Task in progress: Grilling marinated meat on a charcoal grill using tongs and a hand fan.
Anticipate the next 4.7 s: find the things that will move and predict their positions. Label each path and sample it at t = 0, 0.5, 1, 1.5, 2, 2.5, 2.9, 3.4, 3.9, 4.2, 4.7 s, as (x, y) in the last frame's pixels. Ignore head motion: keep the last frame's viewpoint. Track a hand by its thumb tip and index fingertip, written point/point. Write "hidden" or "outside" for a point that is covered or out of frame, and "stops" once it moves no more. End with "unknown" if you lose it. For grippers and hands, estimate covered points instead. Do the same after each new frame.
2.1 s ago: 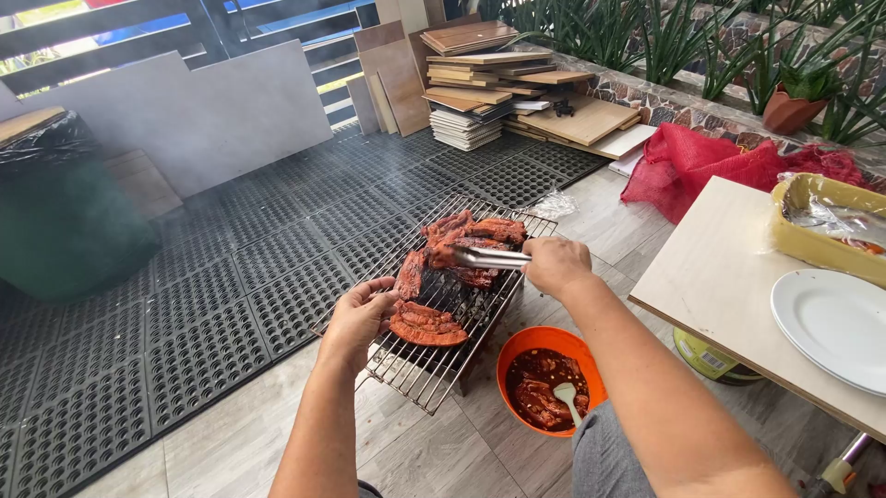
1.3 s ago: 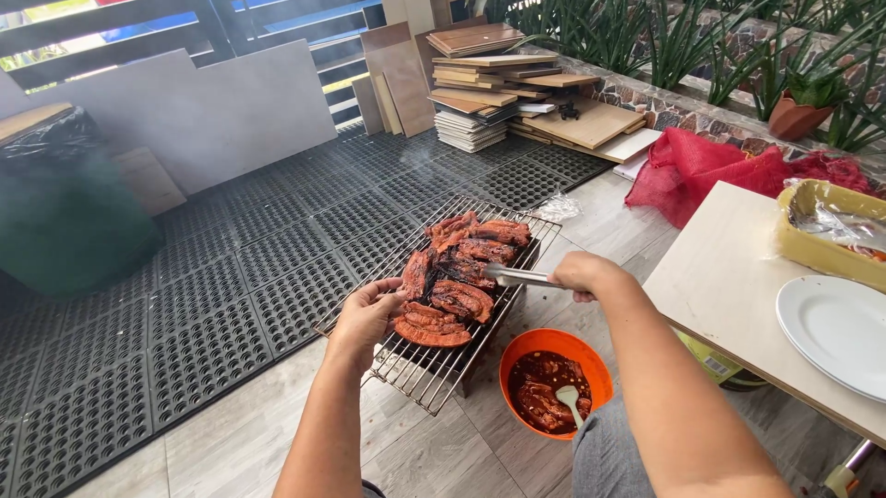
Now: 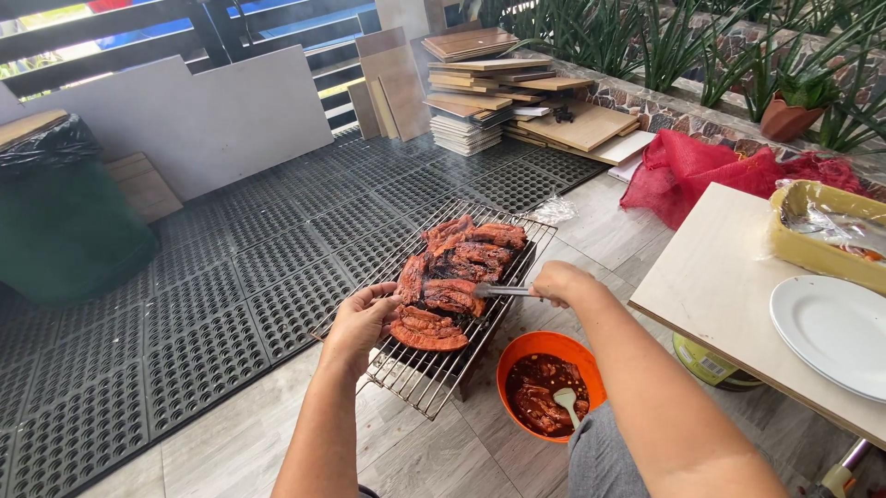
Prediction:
metal tongs: (505, 290) (509, 280) (500, 264) (437, 276) (443, 266) (440, 291) (440, 248) (454, 278) (448, 270) (428, 257) (444, 293)
short marinated meat slice: (411, 278) (411, 278) (411, 278) (411, 278) (395, 271) (405, 277) (408, 258) (414, 282) (407, 280) (386, 253) (412, 279)
right hand: (532, 289)/(550, 301) (538, 285)/(550, 297) (528, 276)/(543, 289) (464, 277)/(472, 285) (464, 267)/(471, 278) (461, 295)/(473, 308) (470, 253)/(482, 259) (485, 278)/(496, 277) (476, 272)/(487, 274) (464, 256)/(472, 262) (463, 297)/(472, 308)

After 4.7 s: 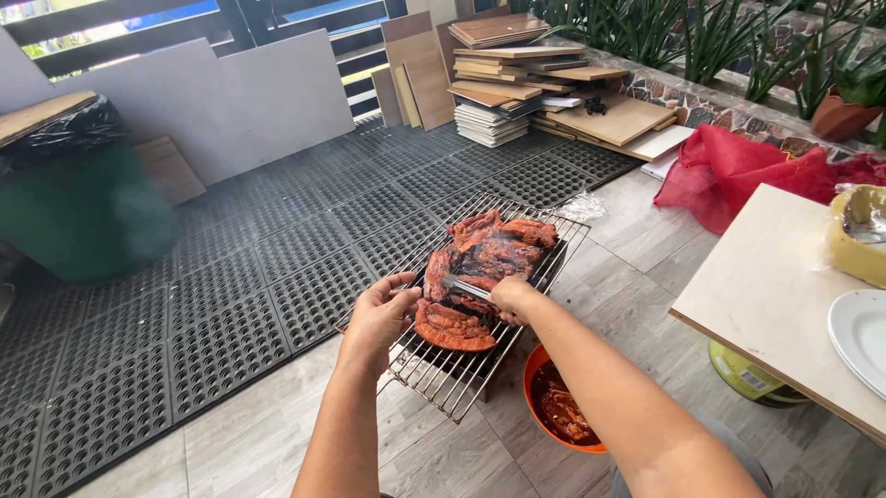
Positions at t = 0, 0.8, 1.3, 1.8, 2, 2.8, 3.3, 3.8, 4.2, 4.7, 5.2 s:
metal tongs: (471, 289) (501, 314) (488, 316) (513, 263) (599, 207) (639, 214) (622, 214) (577, 229) (571, 285) (552, 295) (533, 302)
short marinated meat slice: (439, 274) (455, 289) stops
left hand: (416, 289)/(416, 275) (419, 289)/(417, 276) (407, 292)/(406, 277) (411, 293)/(409, 279) (407, 292)/(406, 277) (408, 283)/(403, 273) (399, 283)/(394, 271) stops
right hand: (490, 295)/(499, 306) (530, 321)/(539, 313) (515, 319)/(522, 311) (539, 282)/(548, 283) (608, 231)/(601, 249) (649, 237)/(642, 256) (635, 240)/(632, 257) (610, 252)/(609, 266) (601, 289)/(614, 303) (576, 300)/(588, 304) (574, 311)/(572, 310)

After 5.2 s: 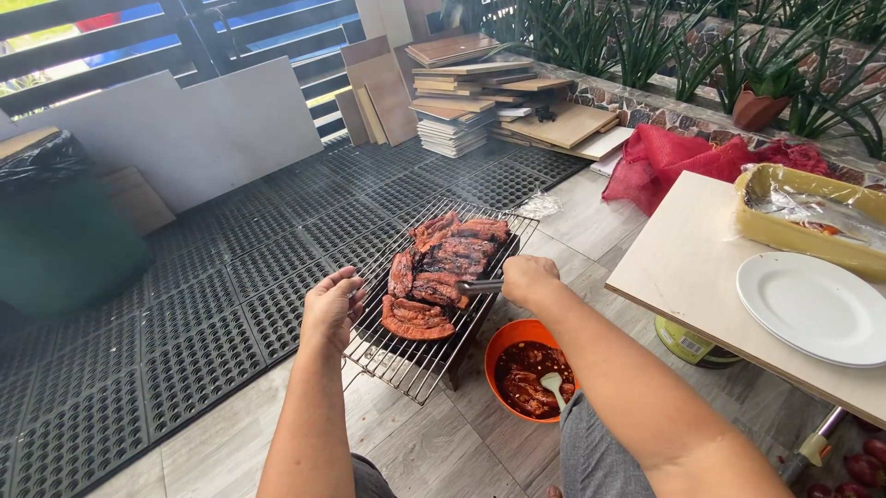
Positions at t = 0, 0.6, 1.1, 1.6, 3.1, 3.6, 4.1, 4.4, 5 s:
metal tongs: (482, 286) (488, 267) (514, 280) (521, 303) (495, 279) (497, 274) (496, 280) (491, 283) (462, 339)
wire grill rack: (424, 297) (424, 297) (424, 304) (410, 279) (415, 274) (417, 271) (414, 271) (415, 273) (430, 283)
left hand: (357, 279)/(353, 270) (367, 326)/(358, 304) (349, 419)/(326, 394) (323, 336)/(323, 336) (297, 367)/(307, 339) (297, 364)/(311, 337) (294, 360)/(309, 337) (297, 360)/(312, 340) (353, 327)/(356, 318)
right hand: (518, 290)/(517, 290) (511, 278)/(525, 282) (556, 282)/(555, 280) (550, 314)/(569, 324) (491, 283)/(502, 288) (491, 283)/(500, 281) (501, 280)/(511, 283) (489, 284)/(493, 286) (474, 346)/(486, 348)

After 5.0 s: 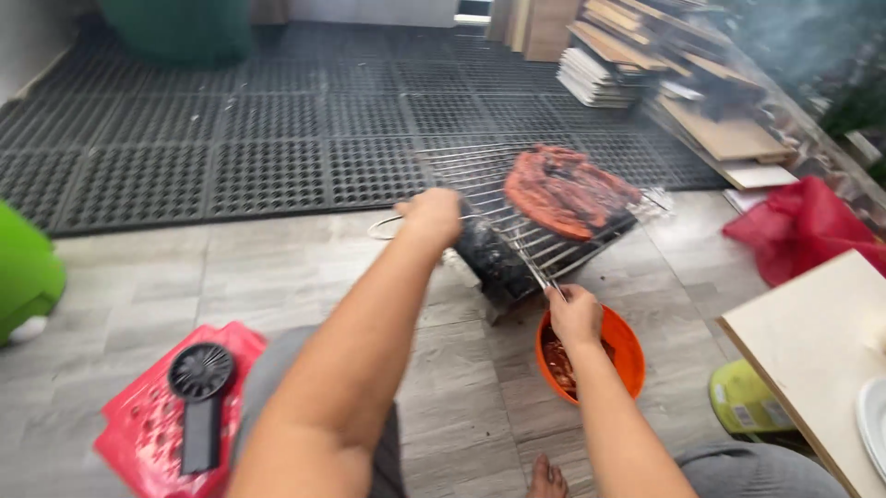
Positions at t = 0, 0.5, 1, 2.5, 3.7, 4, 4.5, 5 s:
metal tongs: (540, 277) (531, 265) (557, 270) (626, 210) (610, 217) (567, 171) (551, 163) (631, 170)
wire grill rack: (537, 208) (509, 186) (514, 195) (522, 233) (552, 227) stops
black handheld fan: (201, 394) (201, 394) hidden hidden hidden hidden (239, 434) (299, 263)
left hand: (448, 219)/(451, 212) (414, 236)/(418, 217) (397, 246)/(404, 241) (402, 302)/(411, 281) (460, 198)/(448, 210) (480, 246)/(484, 195) (272, 446)/(236, 455) (327, 309)/(285, 296)
right hand: (551, 288)/(560, 295) (535, 278)/(542, 280) (562, 265)/(566, 270) (656, 237)/(669, 254) (632, 234)/(638, 240) (600, 204)/(597, 212) (569, 201)/(564, 213) (644, 197)/(623, 207)

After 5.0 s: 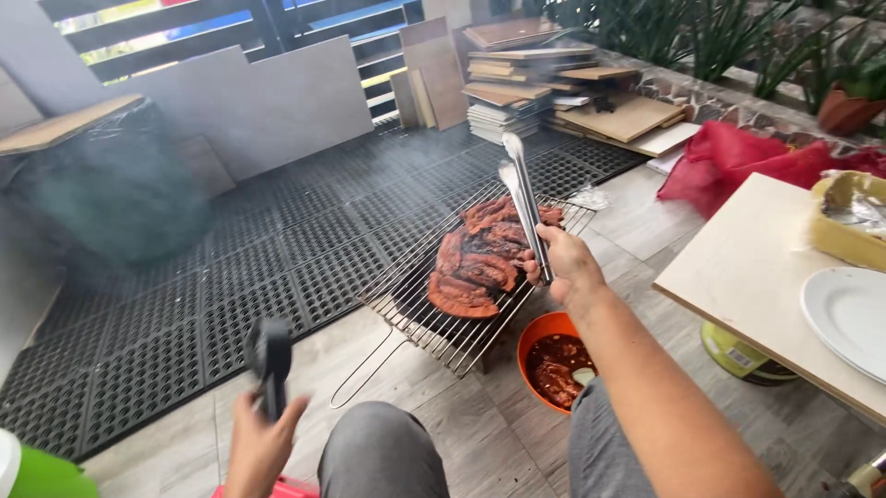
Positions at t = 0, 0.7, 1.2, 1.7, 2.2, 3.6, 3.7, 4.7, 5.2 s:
metal tongs: (526, 208) (527, 232) (524, 229) (526, 229) (531, 223) (553, 196) (563, 191) (554, 196) (570, 185)
black handheld fan: (271, 362) (478, 244) (457, 256) (453, 259) (469, 264) (470, 270) (476, 278) (484, 311) (533, 314)
left hand: (306, 398)/(269, 396) (478, 251)/(480, 245) (469, 267)/(469, 276) (470, 276)/(453, 281) (449, 271)/(482, 279) (493, 293)/(489, 293) (503, 302)/(494, 300) (506, 335)/(491, 321) (552, 345)/(538, 326)
right hand: (544, 226)/(531, 238) (539, 233)/(520, 253) (536, 233)/(526, 257) (541, 234)/(531, 254) (547, 227)/(537, 252) (541, 232)/(543, 252) (549, 230)/(548, 248) (559, 242)/(586, 265) (572, 234)/(598, 255)

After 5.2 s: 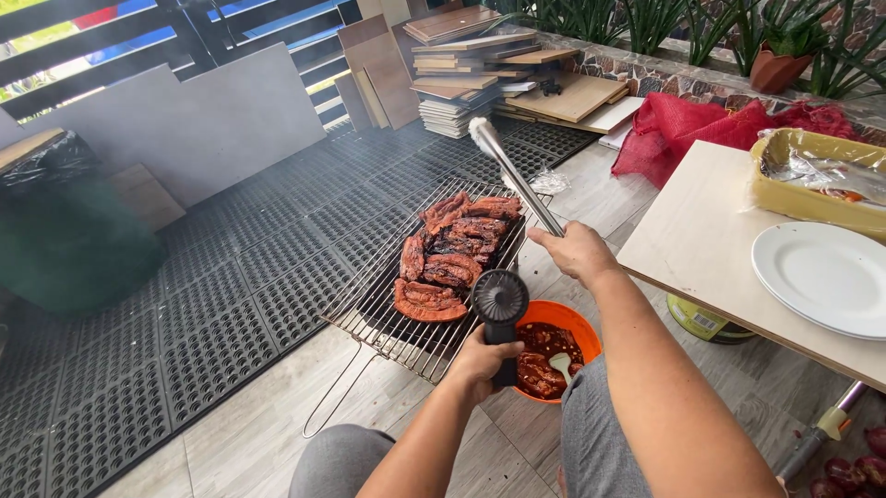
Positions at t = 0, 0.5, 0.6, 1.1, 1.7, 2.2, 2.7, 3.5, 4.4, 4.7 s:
metal tongs: (518, 180) (549, 158) (550, 155) (543, 155) (519, 160) (514, 163) (492, 168) (498, 165) (489, 172) (478, 182)
black handheld fan: (500, 315) (529, 288) (529, 289) (498, 310) (457, 310) (389, 330) (379, 338) (404, 348) (394, 282) (402, 254)
left hand: (522, 345)/(507, 326) (547, 313)/(529, 299) (547, 314)/(529, 299) (520, 330)/(503, 318) (480, 327)/(459, 320) (420, 360)/(395, 344) (408, 365)/(389, 353) (426, 380)/(414, 371) (417, 311)/(410, 305) (420, 281)/(406, 280)
right hand: (526, 231)/(555, 248) (549, 215)/(572, 236) (550, 211)/(571, 232) (543, 213)/(565, 233) (524, 216)/(542, 235) (517, 218)/(537, 237) (499, 223)/(517, 242) (503, 221)/(520, 241) (498, 224)/(515, 246) (492, 228)/(517, 239)

